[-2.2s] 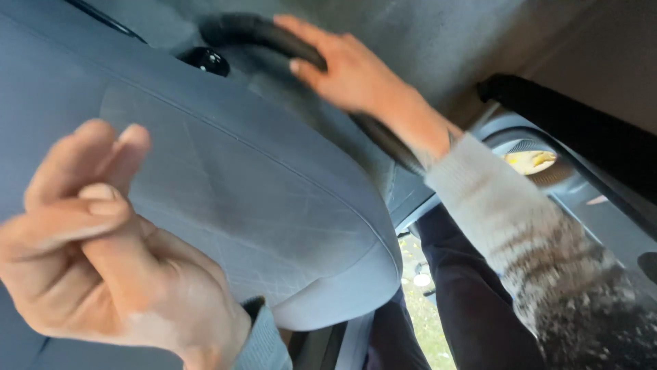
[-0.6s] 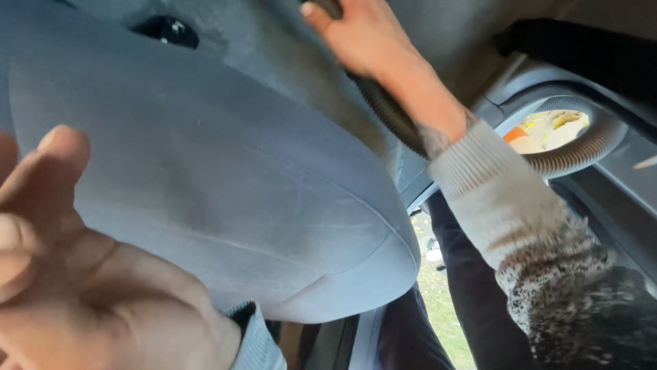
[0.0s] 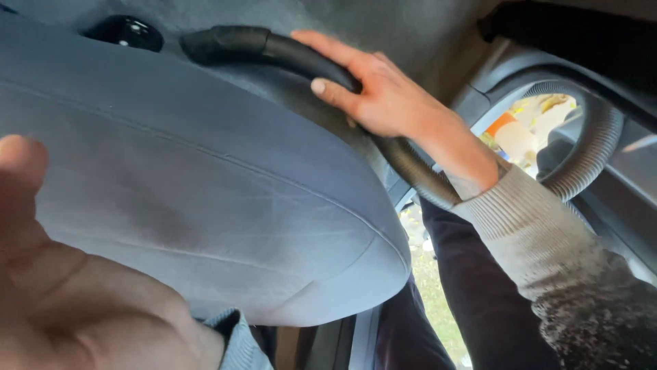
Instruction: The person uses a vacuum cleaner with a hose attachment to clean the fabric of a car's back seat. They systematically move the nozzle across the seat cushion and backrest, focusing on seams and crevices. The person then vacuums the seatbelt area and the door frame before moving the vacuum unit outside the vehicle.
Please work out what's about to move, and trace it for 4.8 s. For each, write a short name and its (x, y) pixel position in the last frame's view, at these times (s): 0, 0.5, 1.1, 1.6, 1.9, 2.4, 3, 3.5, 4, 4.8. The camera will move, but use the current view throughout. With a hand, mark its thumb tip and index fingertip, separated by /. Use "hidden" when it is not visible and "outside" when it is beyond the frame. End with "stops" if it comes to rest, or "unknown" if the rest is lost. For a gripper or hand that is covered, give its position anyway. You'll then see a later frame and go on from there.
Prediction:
grey ribbed vacuum hose with black nozzle: (313, 64) (380, 41) (398, 80) (401, 148) (427, 182) (432, 176) (431, 205) (424, 197) (436, 238) (446, 226)
left hand: (211, 284)/(219, 287) (205, 303)/(213, 307) (165, 205)/(172, 211) (219, 210)/(227, 218) (233, 209)/(240, 217) unknown
right hand: (323, 68)/(313, 23) (365, 75)/(362, 18) (393, 104)/(397, 64) (398, 182)/(392, 130) (428, 218)/(425, 170) (424, 200)/(436, 163) (420, 220)/(442, 192) (426, 217)/(431, 179) (410, 188)/(422, 153) (434, 232)/(446, 194)

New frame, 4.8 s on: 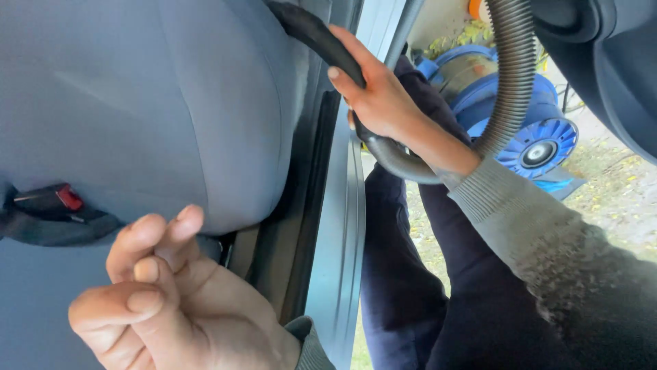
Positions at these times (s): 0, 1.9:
grey ribbed vacuum hose with black nozzle: (344, 62) (317, 197)
left hand: (124, 258)/(160, 272) (335, 201)/(323, 176)
right hand: (326, 68)/(329, 19) (358, 79)/(344, 56)

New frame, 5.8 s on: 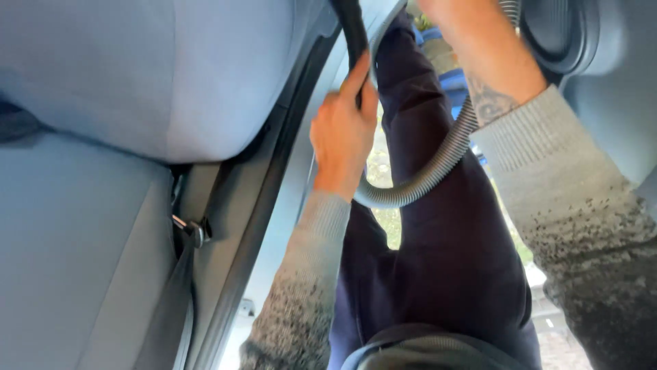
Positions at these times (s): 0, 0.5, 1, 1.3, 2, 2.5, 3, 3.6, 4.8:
grey ribbed vacuum hose with black nozzle: (357, 51) (385, 149) (346, 40) (381, 217) outside outside outside outside outside
left hand: (365, 69)/(363, 43) (372, 39)/(370, 15) (354, 68)/(348, 48) (386, 257)/(379, 220) outside outside outside outside outside

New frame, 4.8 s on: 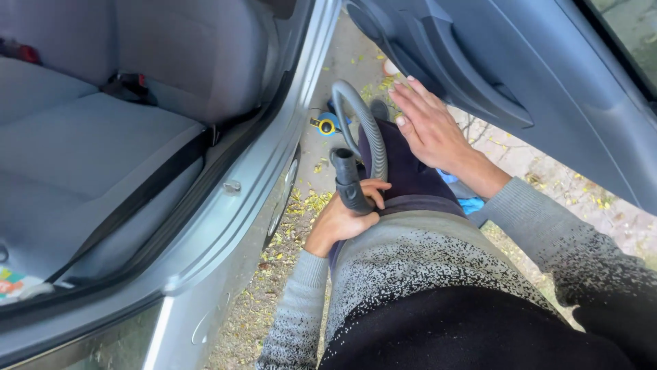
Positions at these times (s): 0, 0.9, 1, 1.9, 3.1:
grey ribbed vacuum hose with black nozzle: (353, 195) (334, 59) (328, 59) (403, 166) (311, 279)
left hand: (373, 219)/(376, 208) (324, 40)/(300, 33) (318, 40)/(295, 33) (373, 185)/(362, 164) (284, 336)/(291, 327)
right hand: (398, 120)/(391, 92) (336, 54)/(330, 39) (329, 45)/(324, 31) (332, 92)/(324, 88) (419, 236)/(410, 208)

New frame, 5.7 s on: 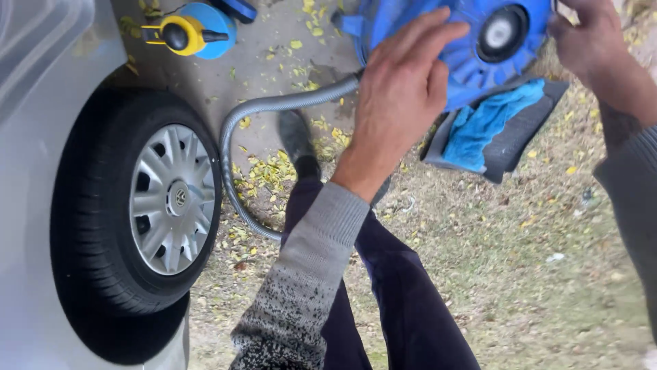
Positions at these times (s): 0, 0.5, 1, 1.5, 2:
left hand: (434, 60)/(456, 27) outside outside outside outside

